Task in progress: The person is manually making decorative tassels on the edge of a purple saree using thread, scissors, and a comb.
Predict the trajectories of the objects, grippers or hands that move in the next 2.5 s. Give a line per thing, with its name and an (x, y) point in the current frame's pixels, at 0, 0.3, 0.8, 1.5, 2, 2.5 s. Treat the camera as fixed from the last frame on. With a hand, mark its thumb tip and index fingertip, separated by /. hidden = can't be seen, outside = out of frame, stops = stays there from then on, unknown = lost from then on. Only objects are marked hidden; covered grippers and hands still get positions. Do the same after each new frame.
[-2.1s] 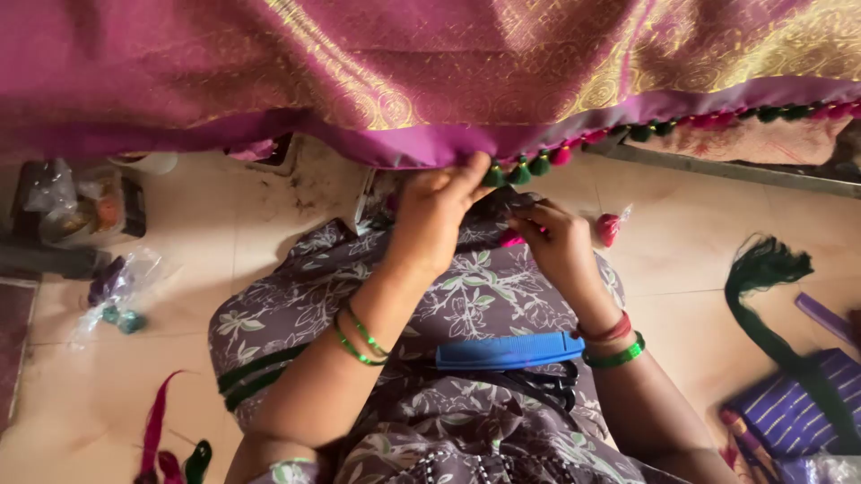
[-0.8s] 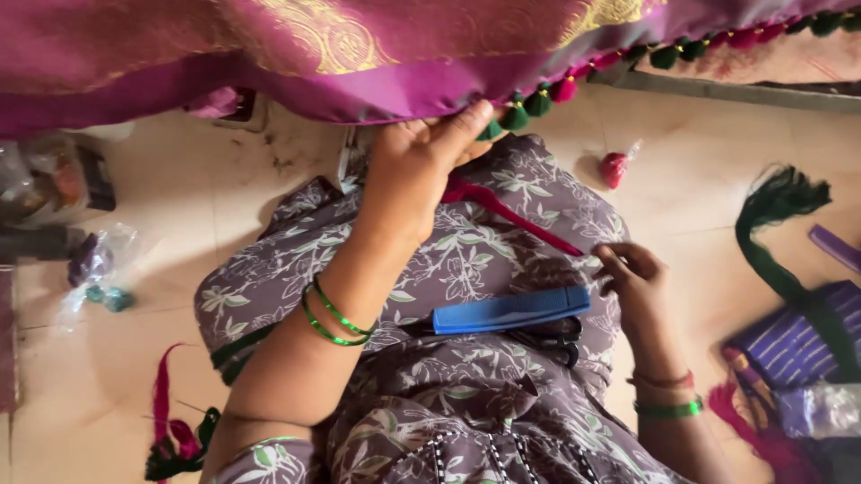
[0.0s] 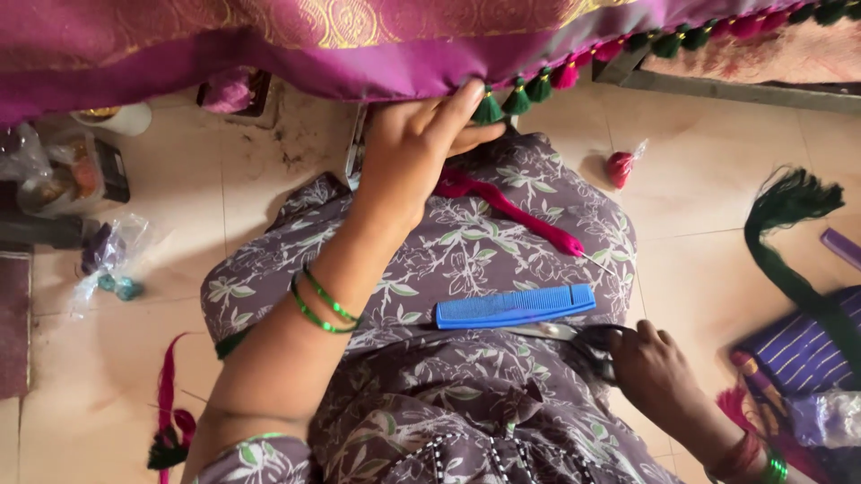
purple saree with gold pattern and tassels: (447, 43) (460, 13) outside outside outside outside
black-handled scissors: (568, 336) (582, 342) (677, 246) (711, 66) (697, 43) (705, 56)
left hand: (473, 92)/(487, 96) (447, 115)/(471, 92) (505, 54)/(529, 32) (525, 2)/outside outside outside
right hand: (620, 359)/(621, 348) (637, 378)/(604, 344) (663, 287)/(659, 271) (707, 188)/(745, 134) (691, 168)/(742, 115) (702, 180)/(742, 125)

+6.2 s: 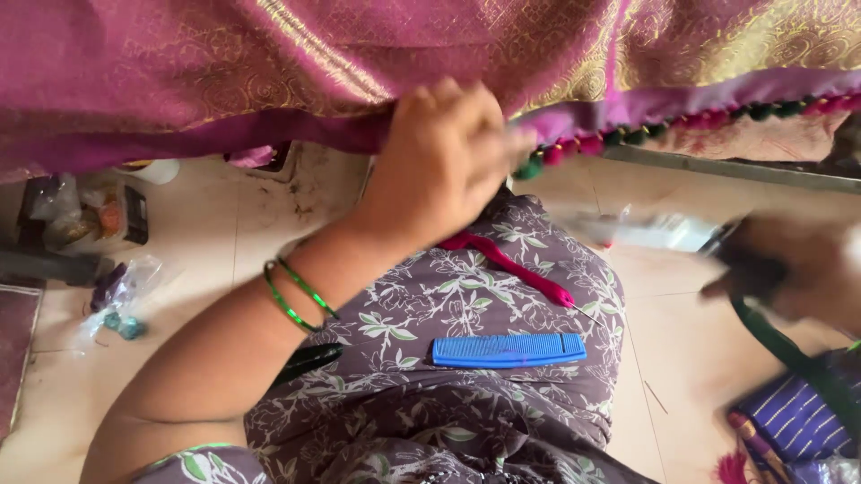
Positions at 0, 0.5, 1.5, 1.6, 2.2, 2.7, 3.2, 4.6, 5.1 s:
black-handled scissors: (686, 235) (540, 389) (535, 379) stops
magenta thread bundle with needle: (509, 265) (509, 265) (519, 246) (513, 253) (626, 252) (682, 174) (671, 198) (556, 216) (491, 221)
left hand: (528, 155)/(519, 146) (491, 204)/(484, 180) (543, 254)/(542, 209) (527, 273)/(536, 225) (392, 258)/(393, 245) (185, 159)/(220, 151) (236, 168)/(250, 169) (448, 186)/(442, 146) (464, 174)/(478, 183)
right hand: (791, 299)/(784, 265) (594, 428)/(569, 399) (579, 275)/(581, 269) (552, 265)/(556, 260) outside/(812, 206) (802, 104)/(794, 115) (790, 130)/(794, 139) (569, 207)/(565, 196) (499, 198)/(491, 199)

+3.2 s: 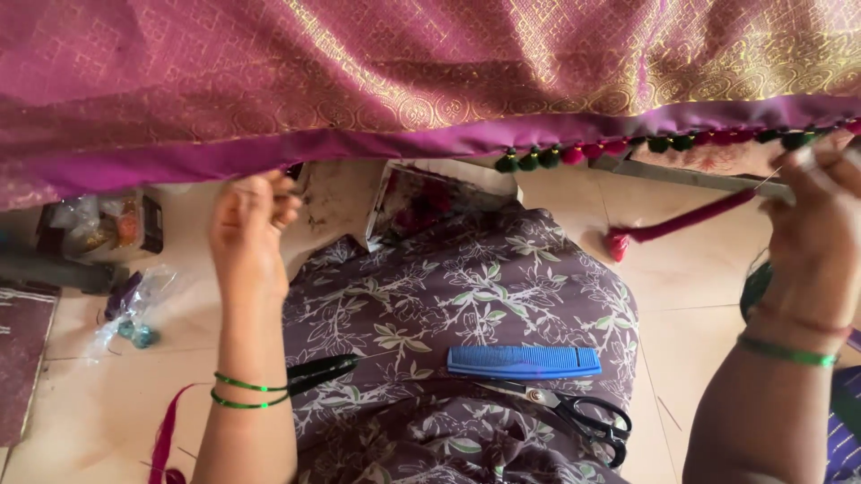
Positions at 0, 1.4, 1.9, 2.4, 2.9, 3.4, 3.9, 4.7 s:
purple saree with gold pattern and tassels: (464, 74) (464, 72) (465, 87) (465, 93) (471, 94) (462, 88) (465, 88) (456, 92)
magenta thread bundle with needle: (689, 218) (579, 239) (512, 241) (492, 227) (501, 238) (492, 231) (481, 222) (491, 213)
left hand: (257, 181)/(270, 183) (464, 201)/(457, 161) (481, 190)/(494, 199) (486, 205)/(494, 201) (500, 209)/(509, 214) (487, 189)/(481, 224) (498, 175)/(511, 198) (493, 186)/(509, 208)
right hand: (807, 149)/(811, 158) (583, 224)/(580, 213) (514, 213)/(506, 214) (514, 213)/(510, 212) (514, 214)/(505, 223) (522, 218)/(536, 216) (519, 180)/(529, 173) (560, 147)/(567, 153)

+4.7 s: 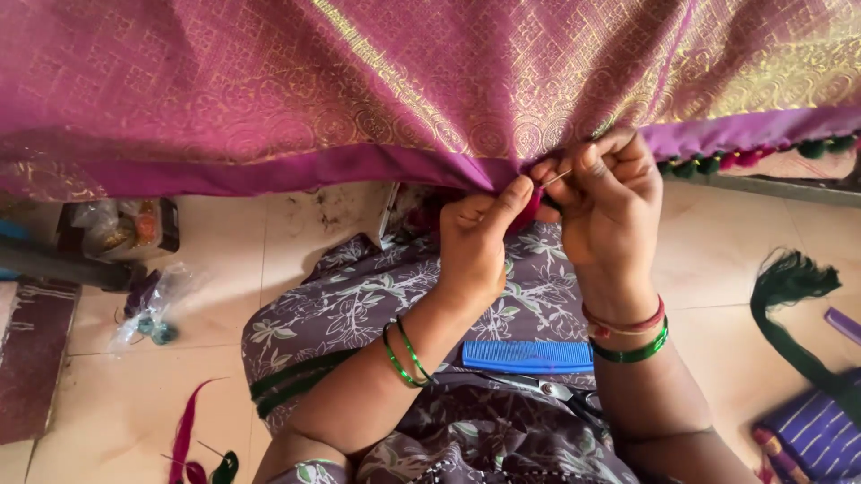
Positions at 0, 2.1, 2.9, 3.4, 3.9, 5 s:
purple saree with gold pattern and tassels: (484, 91) (484, 94) (485, 92) (508, 70) (504, 73) (496, 82)
magenta thread bundle with needle: (527, 211) (673, 180) (501, 217) (513, 213) (522, 250) (537, 242)
left hand: (520, 186)/(534, 208) (499, 179)/(509, 190) (505, 192)/(519, 201) (502, 180)/(504, 179) (512, 178)/(514, 178) (507, 209)/(514, 198)
right hand: (590, 148)/(596, 154) outside (551, 194)/(514, 208) (520, 201)/(505, 213) (526, 224)/(505, 242) (547, 229)/(528, 242)

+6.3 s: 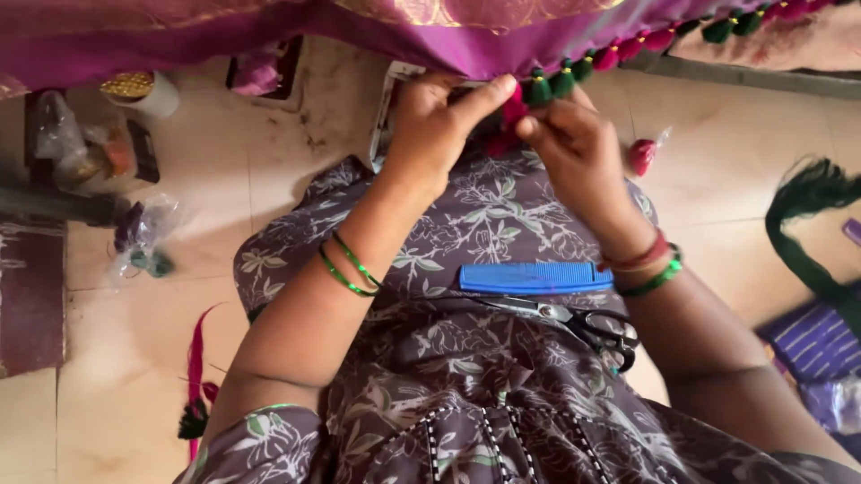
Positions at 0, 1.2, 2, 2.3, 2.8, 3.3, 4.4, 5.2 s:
purple saree with gold pattern and tassels: (471, 30) outside outside outside outside outside stops
blue comb: (535, 278) (610, 135) (591, 94) (609, 80) (609, 73) (593, 136) (489, 244) (489, 244)
magenta thread bundle with needle: (509, 118) (471, 132) (467, 143) (458, 155) (461, 146) (470, 132) (484, 154) (484, 158)
left hand: (506, 83)/(509, 78) (486, 71)/(485, 82) (487, 75)/(484, 88) (483, 72)/(479, 81) (479, 70)/(474, 78) (482, 73)/(483, 84) (491, 110)/(490, 104) (502, 111)/(497, 122)
right hand: (522, 123)/(525, 119) (548, 160)/(515, 160) (537, 122)/(511, 110) (530, 115)/(507, 119) (530, 120)/(512, 117) (542, 168)/(518, 169) (503, 129)/(503, 140) (500, 131)/(502, 143)

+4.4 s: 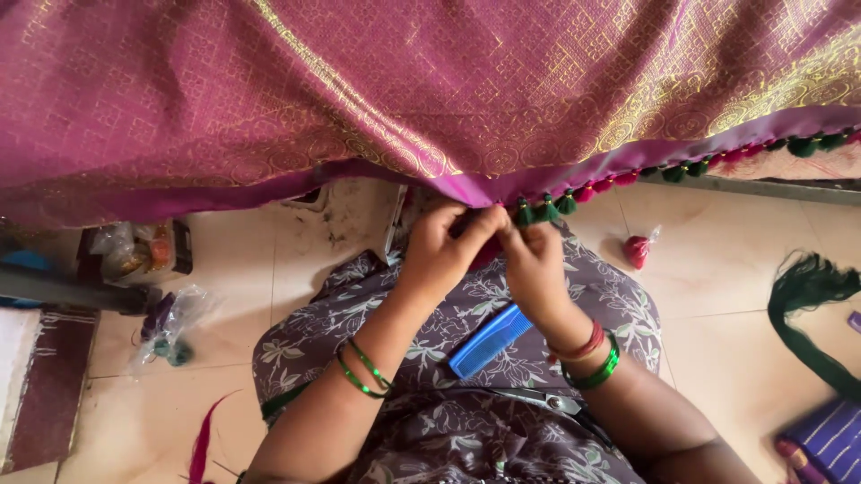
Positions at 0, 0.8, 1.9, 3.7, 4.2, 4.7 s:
purple saree with gold pattern and tassels: (464, 97) (464, 93) (459, 90) (446, 103) (422, 102) (353, 110)
left hand: (493, 214)/(492, 208) (503, 214)/(498, 221) (494, 214)/(496, 210) (501, 199)/(504, 201) (518, 194)/(513, 198) (512, 196)/(507, 203)
right hand: (505, 224)/(506, 233) (502, 227)/(504, 237) (506, 204)/(501, 202) (604, 82)/(616, 109) unknown

